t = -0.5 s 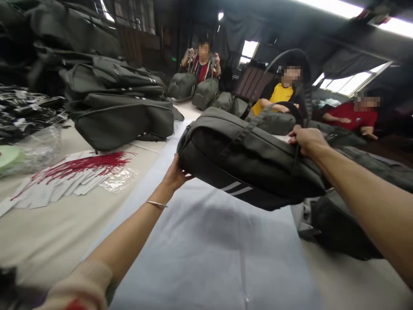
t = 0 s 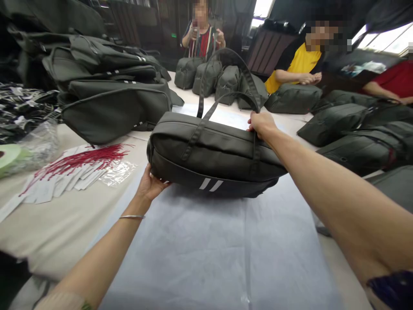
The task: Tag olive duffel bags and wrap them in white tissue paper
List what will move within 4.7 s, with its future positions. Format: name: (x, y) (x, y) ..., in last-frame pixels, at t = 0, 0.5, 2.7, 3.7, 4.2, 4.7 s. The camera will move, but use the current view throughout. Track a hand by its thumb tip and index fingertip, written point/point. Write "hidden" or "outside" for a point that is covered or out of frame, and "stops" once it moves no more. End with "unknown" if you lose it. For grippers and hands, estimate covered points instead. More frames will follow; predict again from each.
olive duffel bag with two white stripes: (216, 157) (210, 159) (218, 170) stops
left hand: (152, 163)/(159, 165) (150, 166)/(158, 167) (171, 220)/(167, 200) outside unknown
right hand: (252, 115)/(247, 121) (242, 115)/(237, 123) unknown

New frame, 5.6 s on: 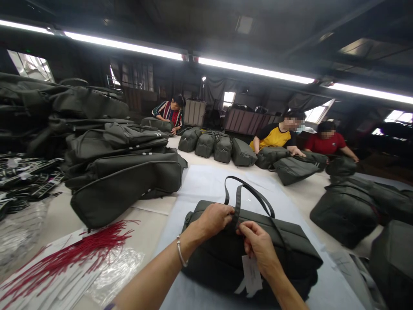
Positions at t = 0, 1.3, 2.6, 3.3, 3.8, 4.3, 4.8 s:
white hang tag with red string: (251, 271) (232, 260) (233, 257) (238, 260) stops
left hand: (229, 219)/(235, 218) (242, 234)/(241, 230) (232, 229)/(232, 235) (232, 220)/(230, 232) (233, 240)/(237, 239) (229, 228)/(230, 234) (228, 232)/(230, 238)
right hand: (241, 223)/(242, 229) (238, 228)/(238, 226) (242, 229)/(246, 230) (231, 240)/(235, 246) (232, 235)/(236, 237) (229, 234)/(228, 229) (230, 234)/(233, 239)

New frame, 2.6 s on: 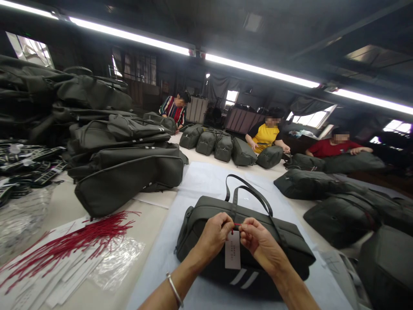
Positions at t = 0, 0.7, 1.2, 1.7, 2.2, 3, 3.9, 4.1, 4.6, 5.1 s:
white hang tag with red string: (233, 250) (237, 253) (238, 252) (238, 251) (239, 250) (239, 250) (239, 251) (240, 251) (242, 248) (242, 245)
left hand: (232, 223)/(233, 230) (233, 215)/(231, 227) (233, 233)/(237, 233) (230, 223)/(230, 229) (229, 226)/(230, 232) (229, 230)/(232, 232) (231, 227)/(230, 231) (232, 226)/(229, 232) (230, 233)/(232, 235) (230, 232)/(233, 237)
right hand: (243, 224)/(246, 226) (231, 234)/(235, 240) (233, 229)/(236, 231) (230, 228)/(228, 223) (231, 228)/(233, 233) (232, 230)/(234, 234) (232, 226)/(232, 226) (231, 227)/(229, 224) (234, 226)/(235, 216) (238, 231)/(237, 237)

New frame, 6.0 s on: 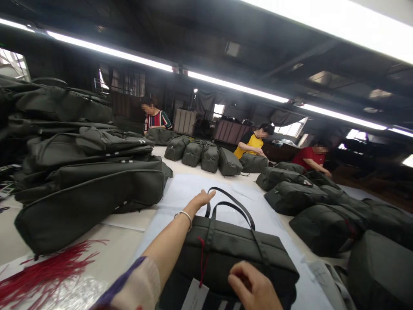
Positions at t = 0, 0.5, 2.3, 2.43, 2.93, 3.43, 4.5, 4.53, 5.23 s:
left hand: (217, 188)/(212, 189) (228, 266)/(225, 265) (162, 234)/(164, 228) (150, 269)/(148, 246) unknown
right hand: (233, 271)/(231, 267) (279, 239)/(272, 235) unknown

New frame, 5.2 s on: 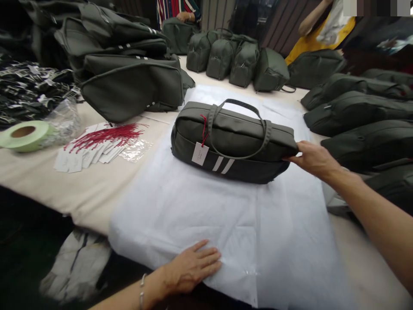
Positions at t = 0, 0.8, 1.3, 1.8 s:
olive duffel bag with two white stripes: (232, 144) (231, 138) (231, 148) (233, 154)
left hand: (203, 276)/(222, 267) (198, 292)/(217, 281) unknown
right hand: (282, 156)/(293, 153) (296, 138)/(300, 142) (292, 151)/(292, 153) (288, 162)/(290, 161)

